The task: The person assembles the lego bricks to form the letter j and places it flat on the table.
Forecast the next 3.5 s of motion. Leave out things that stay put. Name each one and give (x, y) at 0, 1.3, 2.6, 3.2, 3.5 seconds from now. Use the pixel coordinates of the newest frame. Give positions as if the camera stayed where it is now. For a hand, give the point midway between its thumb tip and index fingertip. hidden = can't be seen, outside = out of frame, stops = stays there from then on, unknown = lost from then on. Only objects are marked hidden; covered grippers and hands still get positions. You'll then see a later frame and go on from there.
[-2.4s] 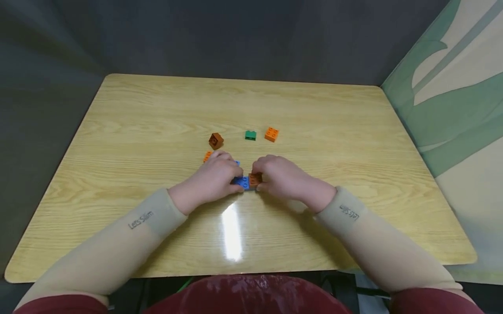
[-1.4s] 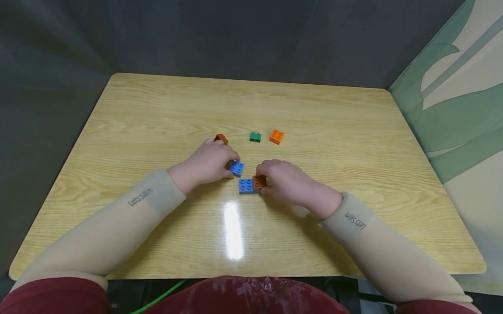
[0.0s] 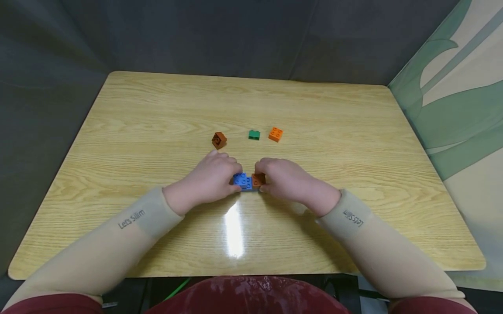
right hand: (265, 185) (266, 185) (266, 185) (266, 186) (278, 153)

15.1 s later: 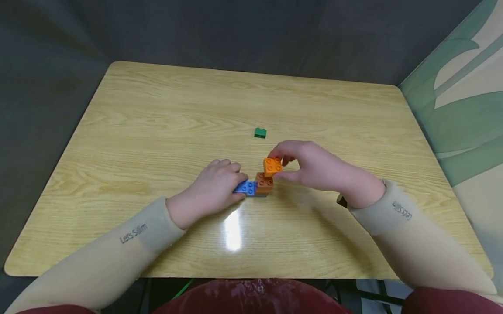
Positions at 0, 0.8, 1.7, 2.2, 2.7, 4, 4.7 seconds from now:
long blue lego brick: (251, 189) (251, 189) (251, 190) (251, 190) (251, 190) (256, 183) (256, 174)
small blue square lego brick: (241, 188) (241, 187) (241, 188) (241, 188) (240, 187) (244, 176) (244, 169)
orange square lego brick: (263, 190) (262, 190) hidden hidden hidden (261, 167) (260, 158)
brown square lego brick: (264, 181) (262, 185) (262, 187) (262, 186) (262, 187) (262, 158) (261, 151)
orange square lego brick: (273, 166) (266, 175) (265, 178) (266, 177) (266, 177) (263, 150) (261, 144)
left hand: (252, 190) (252, 190) (252, 190) (251, 190) (251, 190) (254, 181) (256, 175)
right hand: (277, 170) (271, 179) (271, 183) (270, 183) (272, 183) (268, 149) (271, 145)

